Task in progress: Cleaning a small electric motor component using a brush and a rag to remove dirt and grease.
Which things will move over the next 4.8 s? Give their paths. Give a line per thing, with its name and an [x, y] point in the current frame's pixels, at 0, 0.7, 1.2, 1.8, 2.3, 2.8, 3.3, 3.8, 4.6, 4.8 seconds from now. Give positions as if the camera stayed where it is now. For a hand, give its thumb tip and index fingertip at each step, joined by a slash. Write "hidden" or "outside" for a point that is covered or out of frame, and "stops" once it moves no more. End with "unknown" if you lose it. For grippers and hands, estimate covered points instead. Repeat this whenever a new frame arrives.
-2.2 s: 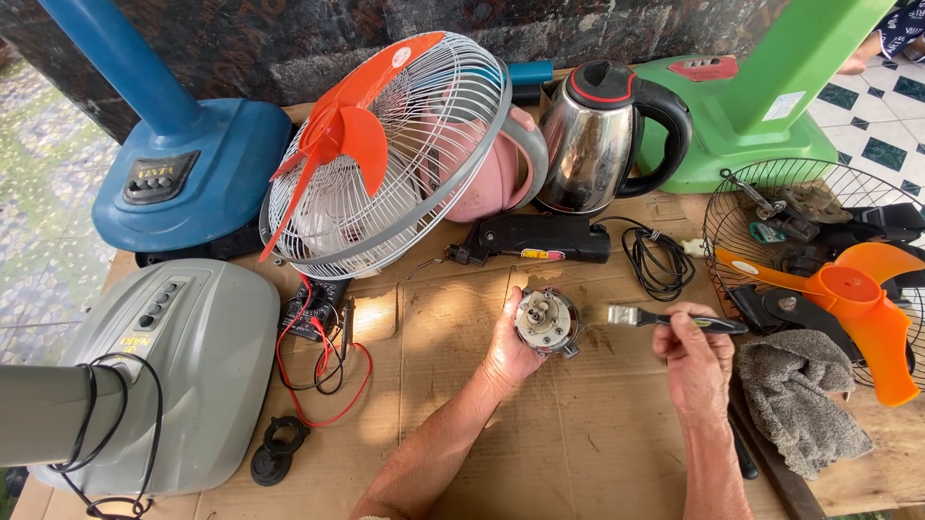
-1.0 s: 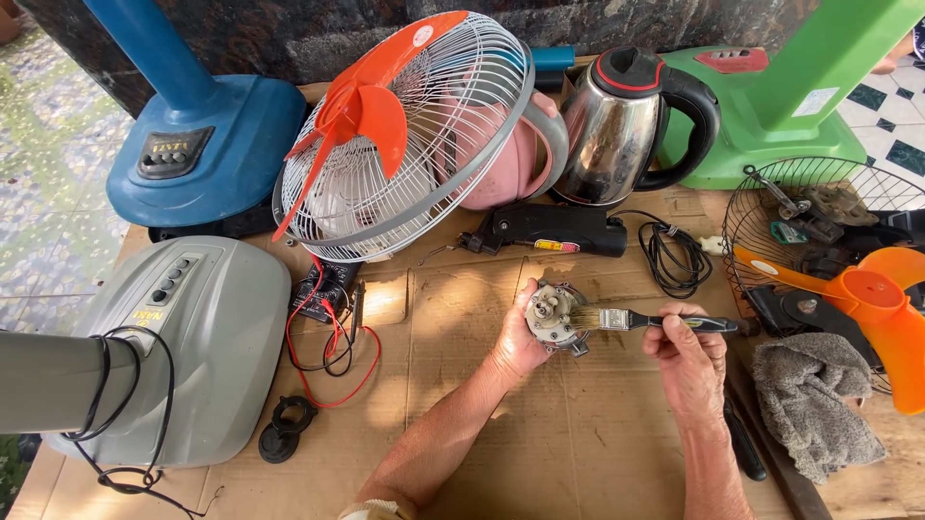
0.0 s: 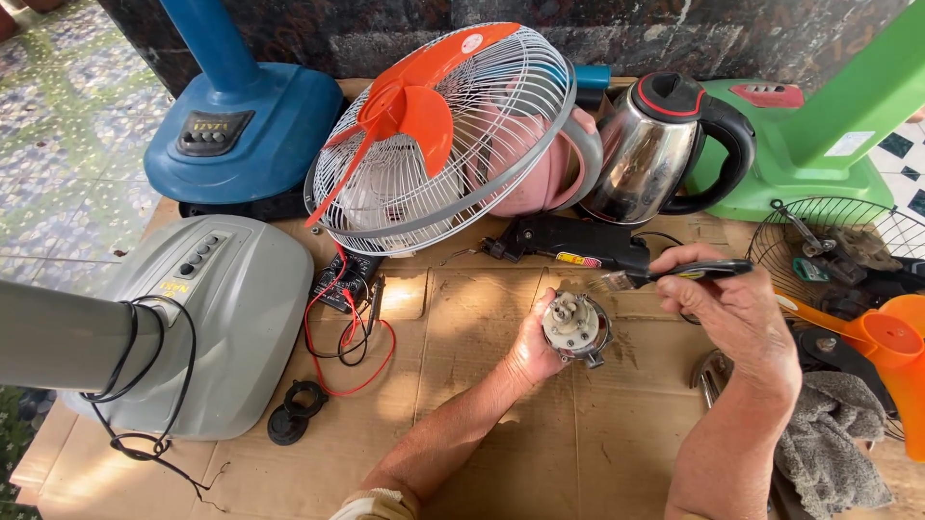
small metal and white plastic motor part: [575, 325] [554, 293] [539, 331] [538, 340] [543, 350] [540, 347] [544, 353] [553, 362] [554, 357] [560, 358]
black-handled paintbrush: [668, 274] [707, 290] [604, 311] [590, 316] [591, 313] [583, 318] [602, 320] [602, 305] [601, 295] [596, 308]
left hand: [549, 288]/[586, 302] [527, 255]/[564, 266] [513, 297]/[549, 301] [515, 312]/[553, 303] [526, 317]/[562, 313] [525, 317]/[558, 311] [527, 318]/[566, 312] [537, 311]/[579, 325] [521, 313]/[571, 320] [523, 310]/[578, 320]
right hand: [664, 281]/[657, 274] [705, 292]/[694, 278] [594, 314]/[591, 313] [573, 317]/[576, 316] [581, 312]/[587, 320] [562, 317]/[578, 325] [584, 307]/[592, 325] [599, 307]/[590, 303] [593, 293]/[598, 297] [589, 303]/[584, 308]

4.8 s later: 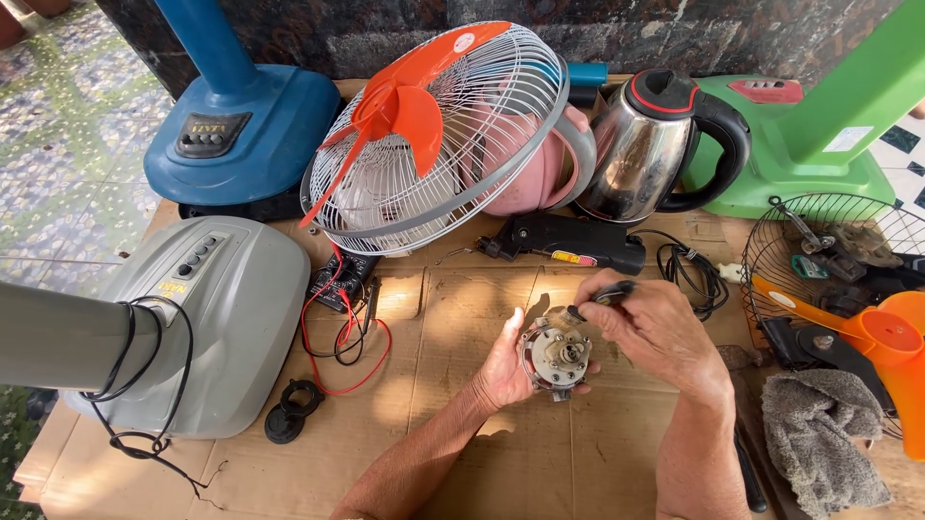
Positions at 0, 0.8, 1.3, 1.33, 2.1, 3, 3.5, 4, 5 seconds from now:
small metal and white plastic motor part: [556, 355] [568, 366] [563, 360] [563, 360] [558, 350] [558, 345] [559, 339] [559, 342] [569, 336]
black-handled paintbrush: [590, 305] [585, 304] [580, 298] [578, 298] [595, 294] [606, 298] [615, 289] [607, 290] [615, 291]
left hand: [519, 307]/[575, 317] [527, 316]/[585, 330] [533, 313]/[588, 333] [533, 315]/[588, 335] [531, 319]/[581, 325] [521, 312]/[576, 328] [522, 314]/[576, 323] stops
right hand: [582, 300]/[578, 305] [576, 295]/[577, 299] [566, 296]/[567, 303] [566, 296]/[568, 302] [585, 285]/[586, 291] [598, 297]/[609, 301] [611, 287]/[614, 289] [604, 287]/[605, 290] [610, 288]/[613, 292]

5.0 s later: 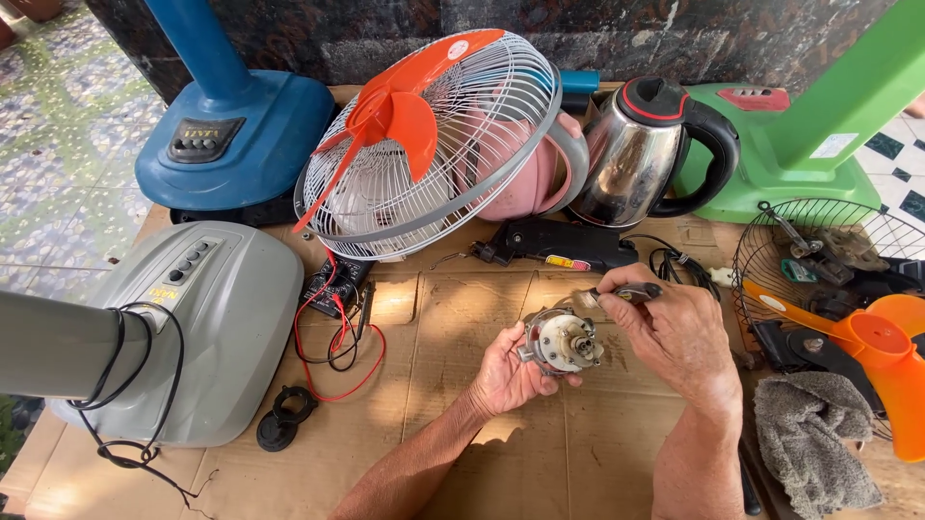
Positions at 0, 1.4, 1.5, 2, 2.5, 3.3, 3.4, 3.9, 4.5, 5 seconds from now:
small metal and white plastic motor part: [564, 341] [549, 336] [547, 344] [548, 348] [553, 348] [562, 364] [562, 358] [557, 348] [568, 360] [563, 352]
black-handled paintbrush: [610, 296] [608, 299] [619, 294] [612, 286] [608, 288] [576, 312] [593, 307] [615, 305] [609, 307] [622, 302]
left hand: [521, 322]/[564, 329] [506, 307]/[556, 315] [504, 298]/[564, 311] [507, 305]/[562, 323] [513, 303]/[568, 325] [516, 318]/[562, 339] [516, 315]/[565, 337] [512, 312]/[564, 332] [525, 317]/[567, 339] [520, 320]/[557, 335]
right hand: [605, 293]/[608, 297] [606, 295]/[611, 296] [615, 292]/[611, 292] [606, 280]/[606, 283] [607, 282]/[603, 284] [561, 307]/[562, 305] [590, 299]/[594, 307] [598, 298]/[614, 312] [604, 298]/[614, 309] [612, 294]/[623, 316]

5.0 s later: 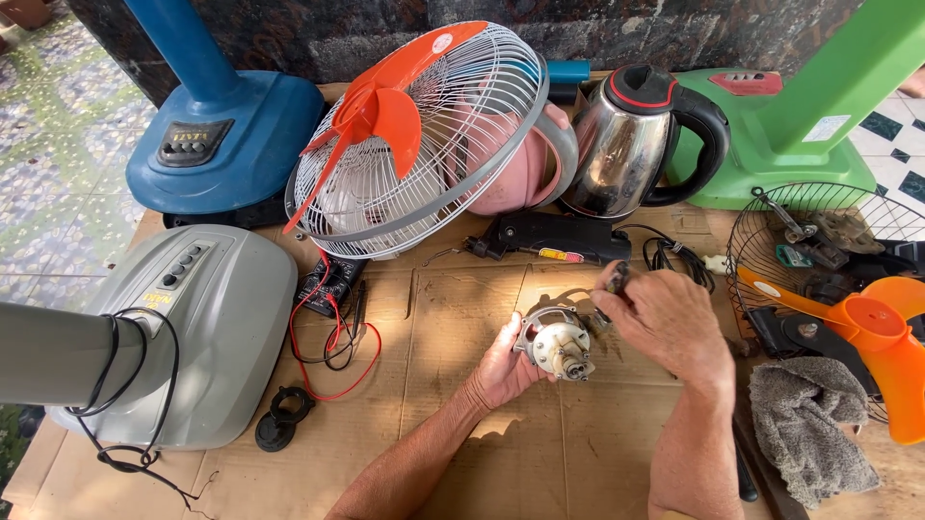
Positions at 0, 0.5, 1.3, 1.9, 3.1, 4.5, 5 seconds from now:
small metal and white plastic motor part: [558, 345] [564, 351] [558, 352] [570, 355] [572, 345] [565, 303] [565, 302]
black-handled paintbrush: [611, 293] [574, 305] [602, 296] [610, 295] [644, 283] [623, 313] [609, 346]
left hand: [514, 315]/[552, 329] [525, 314]/[566, 323] [517, 320]/[558, 329] [533, 334]/[560, 336] [536, 337]/[563, 330] [550, 293]/[542, 300] [548, 295]/[539, 292]
right hand: [601, 286]/[613, 308] [570, 293]/[570, 303] [587, 284]/[601, 300] [601, 283]/[621, 297] [639, 275]/[646, 281] [607, 308]/[608, 302] [594, 340]/[601, 326]

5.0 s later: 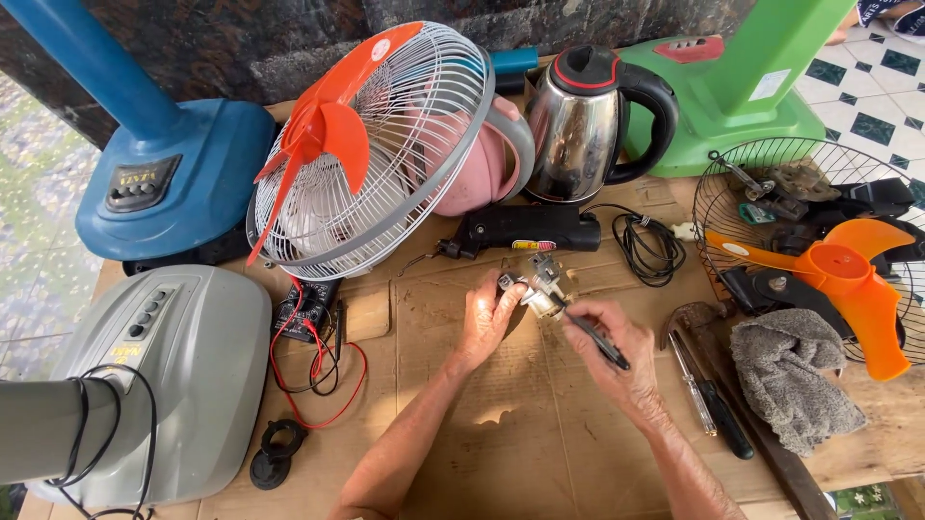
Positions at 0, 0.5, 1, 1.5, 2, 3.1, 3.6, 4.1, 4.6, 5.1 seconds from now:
black-handled paintbrush: [585, 329] [592, 323] [602, 314] [600, 321] [578, 346] [549, 347] [581, 343] [560, 328] [597, 328] [563, 348]
left hand: [521, 286]/[513, 284] [509, 290]/[514, 291] [506, 288]/[504, 300] [506, 289]/[503, 303] [506, 289]/[507, 296] [503, 290]/[508, 293] [506, 290]/[510, 294] stops
right hand: [570, 325]/[575, 310] [579, 323]/[585, 312] [600, 312]/[605, 305] [592, 319]/[601, 312] [562, 344]/[564, 338] [540, 347]/[540, 344] [577, 335]/[577, 333] [559, 330]/[560, 332] [597, 321]/[595, 328] [566, 348]/[565, 349]

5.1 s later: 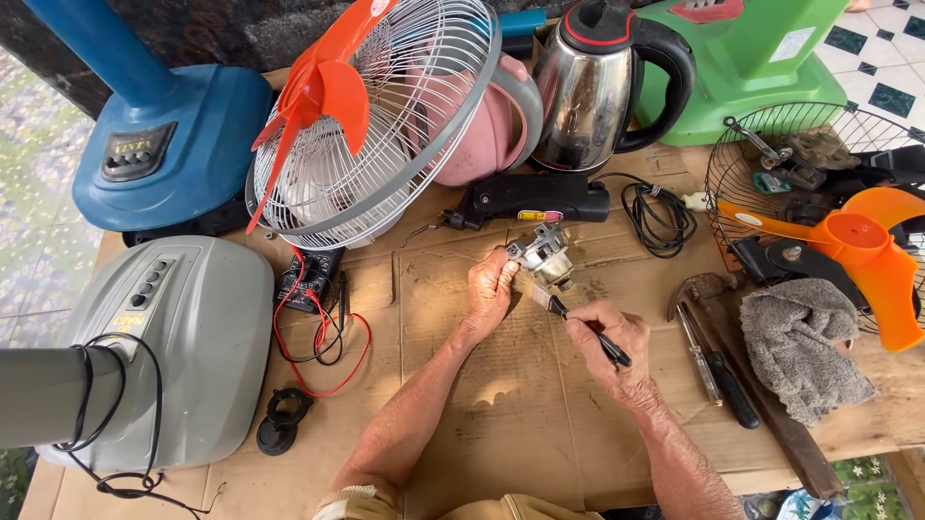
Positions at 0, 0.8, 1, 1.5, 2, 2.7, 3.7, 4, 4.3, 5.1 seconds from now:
small metal and white plastic motor part: [543, 257] [545, 257] [543, 258] [542, 257] [530, 261] [524, 269] [519, 274] [524, 274] [542, 275] [524, 267]
black-handled paintbrush: [572, 319] [631, 275] [633, 276] [646, 276] [626, 276] [614, 281] [592, 285] [614, 281] [637, 275] [631, 267]
left hand: [514, 261]/[521, 259] [516, 261]/[523, 261] [516, 261]/[524, 262] [511, 262]/[516, 266] [495, 258]/[499, 256] [505, 260]/[512, 261] [497, 259]/[500, 269] [534, 255]/[520, 247] [530, 271]/[531, 257] [499, 266]/[500, 257]
right hand: [575, 320]/[574, 321] [634, 272]/[631, 280] [646, 269]/[640, 272] [650, 270]/[649, 273] [635, 272]/[631, 271] [631, 277]/[628, 280] [605, 278]/[600, 281] [629, 273]/[626, 276] [651, 264]/[650, 268] [640, 262]/[638, 264]

